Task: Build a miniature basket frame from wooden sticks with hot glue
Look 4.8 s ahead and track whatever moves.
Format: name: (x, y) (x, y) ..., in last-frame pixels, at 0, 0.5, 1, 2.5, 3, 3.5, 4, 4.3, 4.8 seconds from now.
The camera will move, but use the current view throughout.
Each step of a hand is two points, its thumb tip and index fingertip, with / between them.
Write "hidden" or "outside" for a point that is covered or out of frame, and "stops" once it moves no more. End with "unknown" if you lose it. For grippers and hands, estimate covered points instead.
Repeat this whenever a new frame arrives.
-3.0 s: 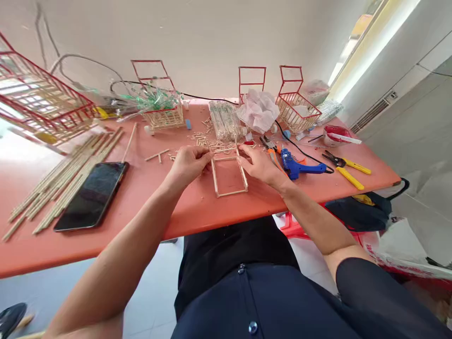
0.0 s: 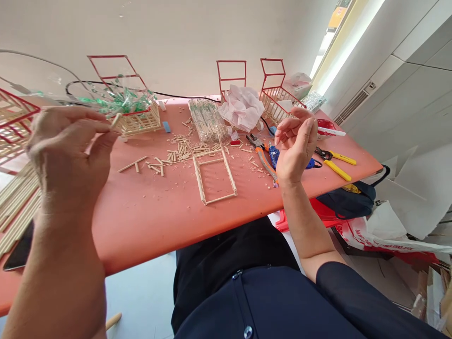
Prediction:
long wooden stick: (113, 124) (166, 160) (117, 227) (87, 157) stops
short wooden stick: (133, 164) (133, 164) (133, 164) (189, 161) (213, 153) (210, 152) stops
blue hot glue gun: (277, 158) (277, 158) (277, 158) (277, 158) (283, 164) (315, 131) (261, 146) (260, 149) (258, 149)
unpainted wooden stick basket frame: (214, 177) (214, 177) (206, 172) (213, 173) stops
left hand: (120, 133)/(119, 133) (149, 167)/(157, 149) (151, 212)/(166, 201) (187, 159)/(191, 163) (210, 160)/(214, 157) (213, 159)/(213, 161) (209, 156)/(211, 161) stops
right hand: (290, 122)/(277, 101) (266, 176)/(253, 182) (276, 173)/(272, 173) (234, 181)/(230, 176) (293, 169)/(289, 153) (302, 144)/(300, 140) (260, 160)/(253, 168) (259, 163)/(257, 173) (258, 163)/(262, 179)

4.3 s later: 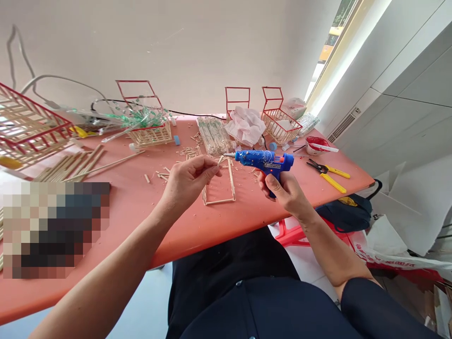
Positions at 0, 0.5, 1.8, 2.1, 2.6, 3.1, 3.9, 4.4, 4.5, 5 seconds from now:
short wooden stick: (218, 163) (218, 163) (217, 162) (218, 162) (219, 163) (218, 162) (217, 163) (210, 158) (204, 156) (192, 151)
blue hot glue gun: (266, 162) (263, 161) (263, 162) (264, 162) (263, 164) (263, 162) (262, 163) (261, 164) (254, 174) (304, 141)
left hand: (216, 169)/(219, 171) (216, 169)/(217, 171) (217, 167)/(219, 173) (217, 167)/(219, 172) (218, 168)/(219, 174) (216, 169)/(218, 173) (217, 167)/(219, 172) (213, 162)/(212, 166) (210, 157)/(205, 161) (204, 153)/(195, 153)
right hand: (263, 174)/(260, 184) (262, 174)/(264, 189) (261, 175)/(268, 193) (261, 175)/(268, 193) (260, 178)/(265, 193) (260, 175)/(267, 192) (260, 176)/(266, 192) (255, 178)/(263, 190) (251, 186)/(254, 186) (310, 151)/(305, 137)

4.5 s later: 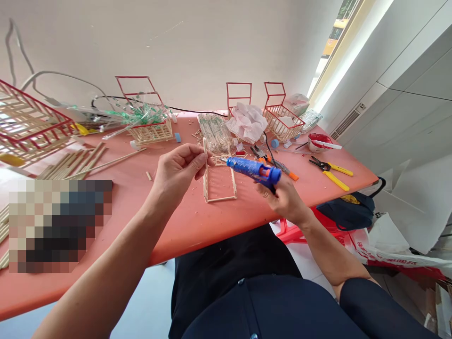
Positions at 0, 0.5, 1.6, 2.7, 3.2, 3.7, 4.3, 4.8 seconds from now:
short wooden stick: (206, 153) (194, 148) (210, 158) (216, 194) stops
blue hot glue gun: (256, 171) (307, 137) (285, 175) stops
left hand: (211, 154)/(206, 158) (205, 150)/(197, 150) (219, 161)/(212, 160) (209, 198)/(206, 199) (205, 198)/(205, 203) stops
right hand: (253, 183)/(256, 184) (313, 148)/(308, 133) (206, 163)/(214, 155) (220, 192)/(220, 195) stops

